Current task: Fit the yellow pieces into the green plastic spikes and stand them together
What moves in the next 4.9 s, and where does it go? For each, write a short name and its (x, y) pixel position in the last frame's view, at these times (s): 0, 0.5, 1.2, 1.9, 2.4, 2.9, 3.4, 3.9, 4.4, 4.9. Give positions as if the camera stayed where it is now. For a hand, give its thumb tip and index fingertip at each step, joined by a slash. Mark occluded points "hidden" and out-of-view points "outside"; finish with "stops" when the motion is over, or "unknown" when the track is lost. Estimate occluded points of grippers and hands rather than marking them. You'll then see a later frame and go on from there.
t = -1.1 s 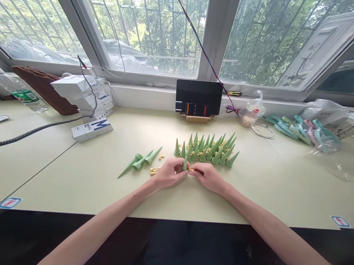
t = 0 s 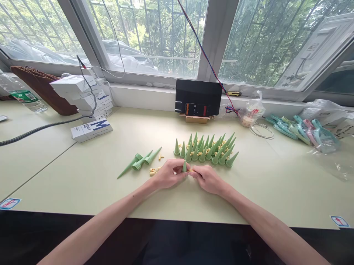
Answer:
green plastic spike: (185, 166) (184, 166) (184, 167) (184, 168) (183, 167) (183, 167) (183, 168) (176, 158) (163, 140) (169, 146)
small yellow plastic piece: (191, 171) (191, 171) (191, 171) (191, 171) (191, 171) (191, 171) (190, 171) (186, 161) (168, 139) hidden
left hand: (189, 173)/(189, 173) (189, 174)/(188, 173) (189, 174)/(188, 174) (190, 174)/(188, 174) (189, 174)/(188, 173) (190, 174)/(188, 174) (189, 174)/(188, 174) (184, 164)/(183, 162) (167, 136)/(167, 140) (175, 142)/(174, 144)

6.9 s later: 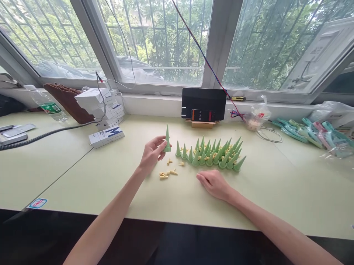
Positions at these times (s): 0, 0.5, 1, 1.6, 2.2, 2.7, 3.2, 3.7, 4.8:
green plastic spike: (168, 141) (168, 144) (166, 144) (177, 150) (200, 163) (202, 166) (198, 165) stops
small yellow plastic peg: (169, 162) (169, 162) (177, 165) (187, 169) hidden hidden (204, 164) stops
left hand: (168, 141)/(169, 138) (170, 145)/(171, 142) (169, 146)/(168, 143) (177, 156)/(177, 152) (198, 173)/(200, 167) (200, 173)/(201, 169) (199, 167)/(198, 163) (198, 162)/(199, 160) (199, 164)/(198, 164)
right hand: (199, 174)/(209, 184) (186, 171)/(187, 175) (182, 166)/(171, 162) (194, 174)/(190, 176) (200, 176)/(202, 180) (204, 170)/(203, 175) (206, 166)/(203, 167) (208, 164)/(206, 165) (207, 165)/(204, 165)

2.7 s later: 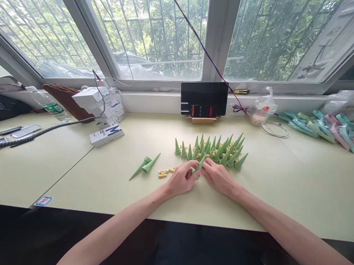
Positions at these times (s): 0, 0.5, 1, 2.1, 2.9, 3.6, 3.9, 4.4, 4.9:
left hand: (199, 172)/(200, 168) (197, 165)/(197, 161) (195, 161)/(197, 159) (197, 163)/(196, 162) (198, 166)/(196, 168) (199, 168)/(200, 170) (199, 169)/(200, 170) (199, 171)/(198, 174) (198, 167)/(199, 162)
right hand: (203, 168)/(202, 173) (205, 165)/(202, 165) (206, 163)/(204, 163) (205, 164)/(202, 163) (206, 162)/(204, 164) (206, 163)/(206, 168) (205, 163)/(206, 170) (205, 163)/(212, 174) (203, 161)/(206, 173)

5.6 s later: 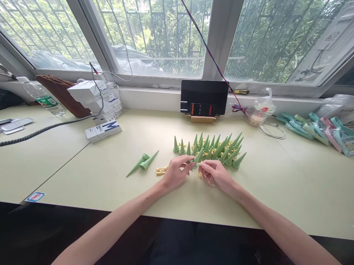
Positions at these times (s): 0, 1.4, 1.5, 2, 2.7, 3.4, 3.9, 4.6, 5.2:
green plastic spike: (197, 158) (194, 162) (195, 162) (195, 163) (186, 156) (190, 157) (194, 161) (198, 164) (198, 161)
small yellow plastic peg: (199, 164) (199, 166) (200, 166) (200, 166) (194, 158) (196, 161) (199, 166) stops
small yellow plastic cap: (200, 174) (200, 174) (200, 174) (200, 174) (199, 180) (201, 161) (203, 166) stops
left hand: (195, 164)/(197, 161) (196, 165)/(192, 167) (197, 166)/(192, 167) (197, 168)/(193, 169) (188, 158)/(185, 163) (193, 161)/(188, 164) (196, 165)/(192, 167) (196, 169)/(199, 169) (196, 166)/(199, 163)
right hand: (201, 163)/(201, 174) (202, 167)/(197, 170) (202, 167)/(197, 169) (203, 167)/(197, 168) (197, 184)/(198, 185) (201, 167)/(199, 166) (202, 166)/(200, 169) (202, 164)/(206, 178) (201, 163)/(204, 175)

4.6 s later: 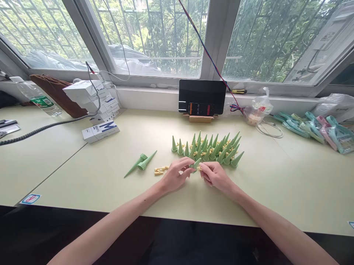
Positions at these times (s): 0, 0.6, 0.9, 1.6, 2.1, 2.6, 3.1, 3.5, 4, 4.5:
right hand: (200, 164)/(205, 178) (199, 163)/(202, 175) (199, 165)/(202, 176) (199, 170)/(206, 180) (200, 170)/(205, 180) (199, 167)/(203, 179) (199, 167)/(205, 177) (199, 168)/(203, 179) (199, 171)/(207, 180) (199, 167)/(203, 178)

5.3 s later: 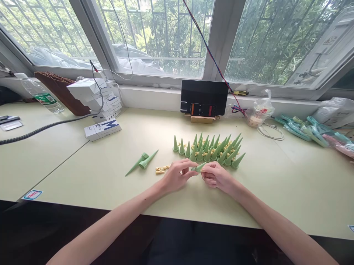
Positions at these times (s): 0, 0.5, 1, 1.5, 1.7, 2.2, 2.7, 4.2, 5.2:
left hand: (198, 172)/(199, 169) (198, 170)/(195, 173) (198, 169)/(190, 173) (197, 172)/(193, 173) (196, 174)/(199, 173) (196, 174)/(200, 171) (197, 171)/(194, 175) (199, 172)/(194, 174) (198, 168)/(199, 169)

